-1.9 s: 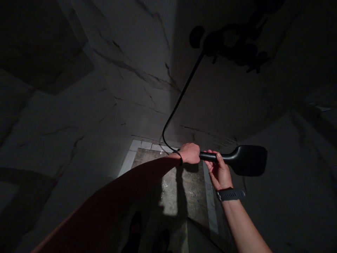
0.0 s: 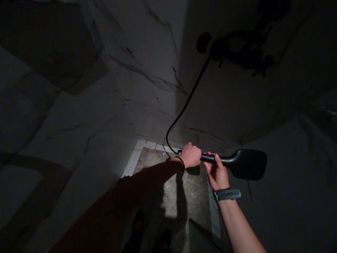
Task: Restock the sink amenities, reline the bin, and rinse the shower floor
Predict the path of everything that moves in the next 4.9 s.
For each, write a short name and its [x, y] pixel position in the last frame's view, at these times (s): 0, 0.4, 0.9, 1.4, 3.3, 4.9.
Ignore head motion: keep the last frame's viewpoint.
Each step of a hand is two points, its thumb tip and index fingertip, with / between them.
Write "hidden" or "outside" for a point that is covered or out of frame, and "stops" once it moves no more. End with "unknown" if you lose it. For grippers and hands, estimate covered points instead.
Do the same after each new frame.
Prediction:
black handheld shower head: [241, 164] [238, 163] [239, 167] [239, 168] [247, 153] [244, 171]
right hand: [215, 155]/[212, 155] [215, 156]/[212, 156] [216, 157]/[214, 157] [215, 155]/[212, 156] [233, 153]/[229, 151] [220, 169]/[217, 168]

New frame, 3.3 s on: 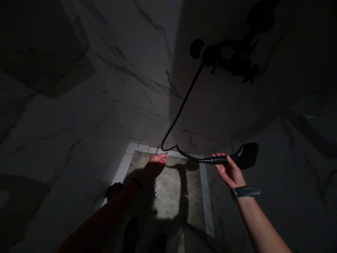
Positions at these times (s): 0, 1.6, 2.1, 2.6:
black handheld shower head: [240, 157] [237, 174] [235, 174] [233, 172]
left hand: [166, 161]/[167, 163] [199, 180]/[196, 180] [194, 174]/[192, 175] unknown
right hand: [227, 157]/[223, 155] [215, 174]/[212, 173] [211, 170]/[207, 169] [209, 167]/[205, 168]

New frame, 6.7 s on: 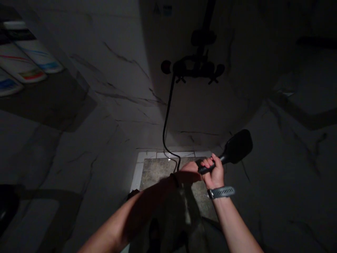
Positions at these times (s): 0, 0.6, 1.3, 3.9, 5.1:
black handheld shower head: [233, 150] [241, 160] [233, 163] [236, 159] [234, 152]

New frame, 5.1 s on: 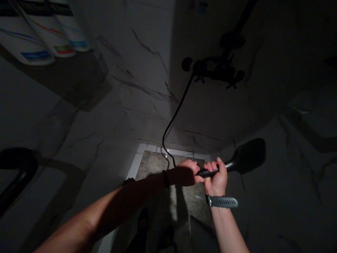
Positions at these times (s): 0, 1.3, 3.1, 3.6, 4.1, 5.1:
black handheld shower head: [243, 159] [239, 159] hidden [237, 146] [237, 143] [298, 101]
black shower hose: hidden [169, 124] [174, 141] [170, 140] [168, 138] [176, 141]

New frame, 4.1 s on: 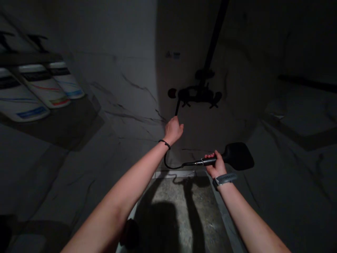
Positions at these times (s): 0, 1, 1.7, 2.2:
black handheld shower head: [234, 157] [270, 115] outside outside
black shower hose: [166, 164] [175, 168] [213, 135] [194, 137]
left hand: [182, 125]/[178, 120] [187, 104]/[186, 107] [198, 74]/[198, 74] [198, 75]/[199, 75]
right hand: [214, 151]/[215, 155] [238, 120]/[236, 129] [253, 31]/[254, 38] [224, 43]/[225, 51]

